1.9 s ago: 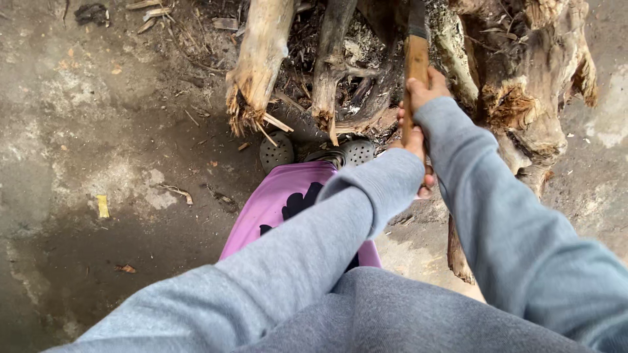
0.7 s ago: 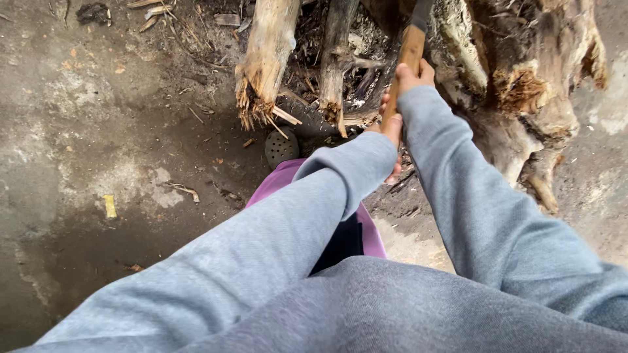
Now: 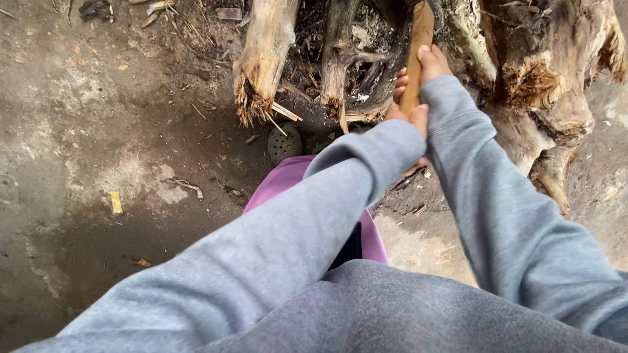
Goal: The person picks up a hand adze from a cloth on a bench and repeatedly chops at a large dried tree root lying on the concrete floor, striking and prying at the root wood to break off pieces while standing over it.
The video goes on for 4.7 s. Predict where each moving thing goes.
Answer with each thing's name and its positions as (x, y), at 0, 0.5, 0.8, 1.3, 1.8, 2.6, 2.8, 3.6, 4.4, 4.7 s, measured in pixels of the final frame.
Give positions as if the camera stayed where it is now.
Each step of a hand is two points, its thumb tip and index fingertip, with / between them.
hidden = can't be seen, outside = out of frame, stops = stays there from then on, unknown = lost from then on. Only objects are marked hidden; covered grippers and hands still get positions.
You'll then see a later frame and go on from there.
wooden-handled adze blade tool: (416, 67) (436, 116) (432, 105) (465, 150) (457, 133) (463, 157) (466, 149) (489, 165) (491, 163) (465, 133)
left hand: (421, 104)/(400, 121) (423, 160)/(435, 179) (418, 139)/(434, 179) (492, 209)/(453, 211) (464, 183)/(464, 200) (484, 215)/(472, 229) (488, 195)/(467, 213) (504, 203)/(516, 235) (531, 224)/(490, 225) (491, 174)/(458, 176)
right hand: (423, 50)/(421, 55) (429, 111)/(452, 97) (418, 108)/(446, 90) (465, 118)/(451, 133) (447, 103)/(443, 100) (457, 127)/(453, 119) (461, 117)/(454, 113) (481, 130)/(480, 119) (483, 142)/(478, 133) (469, 102)/(455, 112)

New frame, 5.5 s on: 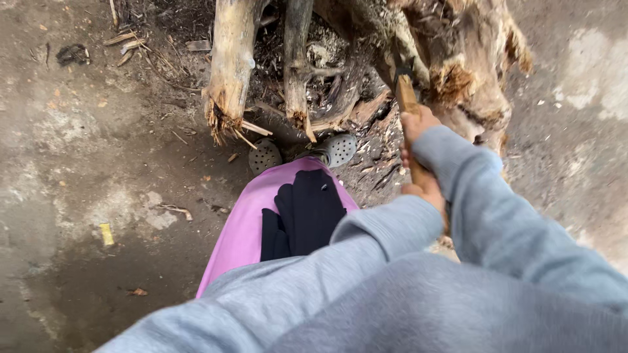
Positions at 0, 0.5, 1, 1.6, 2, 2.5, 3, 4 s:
wooden-handled adze blade tool: (414, 132) (426, 171) (435, 146) (423, 143) (441, 167) (417, 151) (436, 165) (444, 133)
left hand: (451, 186)/(423, 192) (477, 245)/(443, 233) (487, 192)/(433, 202) (464, 194)/(433, 191) (504, 226)/(466, 223) (446, 197)/(445, 203) (497, 235)/(446, 233) (518, 160)/(467, 177)
right hand: (406, 120)/(406, 117) (428, 135)/(399, 149) (431, 109)/(420, 117) (426, 104)/(402, 108) (442, 128)/(414, 134) (417, 119)/(403, 133) (439, 126)/(412, 134) (438, 98)/(413, 106)

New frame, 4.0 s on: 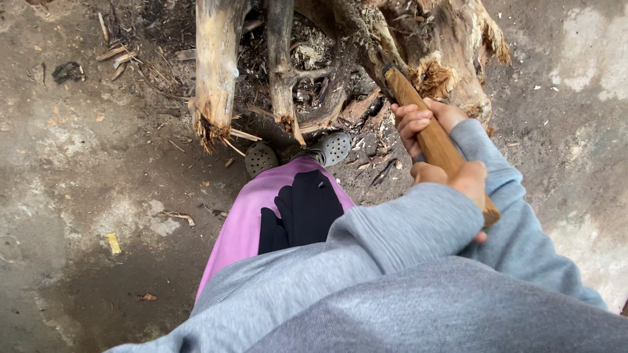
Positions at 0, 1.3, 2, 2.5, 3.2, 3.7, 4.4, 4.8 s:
wooden-handled adze blade tool: (427, 132) (397, 144) (436, 133) (393, 139) (397, 148) (409, 175) (410, 178) (391, 163)
left hand: (494, 159)/(450, 176) (423, 185)/(426, 191) (489, 168)/(450, 171) (419, 162)/(424, 172) (409, 186)/(426, 196) (409, 227)/(425, 239) (419, 237)/(427, 253) (400, 215)/(383, 228)
right hand: (422, 96)/(398, 106) (398, 110)/(379, 123) (430, 103)/(412, 107) (392, 103)/(373, 116) (399, 115)/(387, 132) (394, 162)/(410, 140) (397, 166)/(409, 149) (385, 144)/(394, 139)

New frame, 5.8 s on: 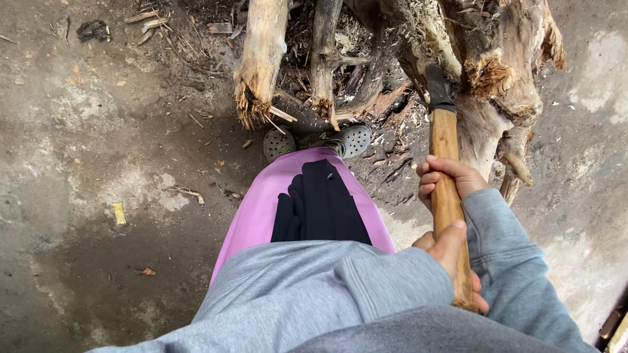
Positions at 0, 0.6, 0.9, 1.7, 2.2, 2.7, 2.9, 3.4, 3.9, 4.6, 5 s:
wooden-handled adze blade tool: (446, 181) (446, 174) (440, 174) (455, 155) (442, 172) (445, 186) (442, 184) (438, 168) (437, 164) (443, 180) (439, 179)
left hand: (453, 226)/(458, 243) (426, 204)/(465, 237) (441, 213)/(458, 245) (443, 195)/(473, 222) (438, 226)/(461, 255) (446, 232)/(444, 261) (439, 234)/(440, 260) (436, 217)/(433, 243) (436, 209)/(437, 236) (450, 221)/(460, 252) (438, 219)/(450, 250)
right hand: (430, 153)/(428, 158) (452, 134)/(419, 150) (421, 148)/(405, 154) (435, 137)/(441, 136) (429, 164)/(439, 161) (430, 166)/(435, 164) (428, 163)/(435, 165) (422, 155)/(429, 155) (426, 146)/(429, 151) (429, 159)/(438, 157) (423, 161)/(432, 162)

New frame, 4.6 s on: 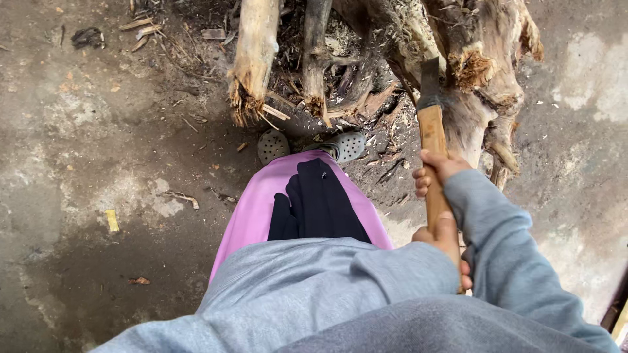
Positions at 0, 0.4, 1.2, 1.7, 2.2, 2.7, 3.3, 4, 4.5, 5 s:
wooden-handled adze blade tool: (436, 172) (432, 171) (431, 170) (435, 172) (432, 163) (431, 157) (419, 153) (418, 157) (422, 115) (413, 113)
left hand: (444, 209)/(455, 241) (432, 210)/(445, 240) (439, 207)/(432, 233) (428, 202)/(448, 223) (426, 200)/(453, 219) (424, 186)/(442, 211) (420, 186)/(434, 212) (407, 186)/(438, 204) (437, 152)/(425, 175) (425, 149)/(396, 161)
right hand: (421, 152)/(429, 150) (415, 154)/(424, 156) (418, 153)/(423, 154) (435, 138)/(426, 145) (432, 133)/(427, 137) (426, 126)/(420, 134) (424, 127)/(416, 135) (412, 127)/(415, 127) (425, 89)/(413, 107) (419, 87)/(406, 101)

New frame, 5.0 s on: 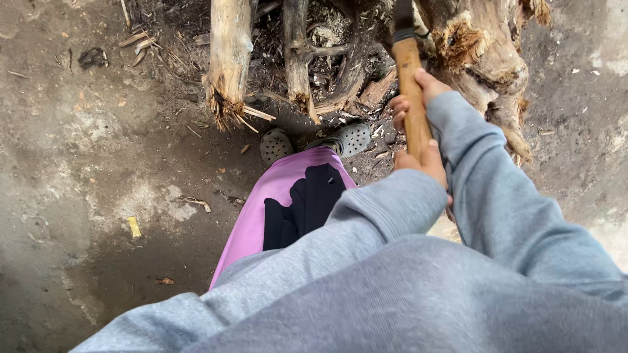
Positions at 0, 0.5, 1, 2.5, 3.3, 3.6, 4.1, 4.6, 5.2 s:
wooden-handled adze blade tool: (413, 103) (409, 124) (424, 163) (420, 146) (427, 196) (423, 149) (424, 102) (421, 110) (419, 116)
left hand: (428, 142)/(399, 157) (422, 169)/(416, 181) (439, 213)/(435, 232) (417, 168)/(455, 185) (429, 226)/(473, 239) (418, 177)/(457, 191) (428, 129)/(467, 136) (421, 127)/(467, 137) (422, 138)/(464, 157)
right hand: (417, 73)/(404, 91) (415, 94)/(401, 104) (418, 130)/(413, 132) (402, 121)/(406, 104) (410, 168)/(411, 146) (408, 122)/(409, 105) (409, 83)/(406, 70) (395, 93)/(398, 72) (392, 98)/(392, 81)

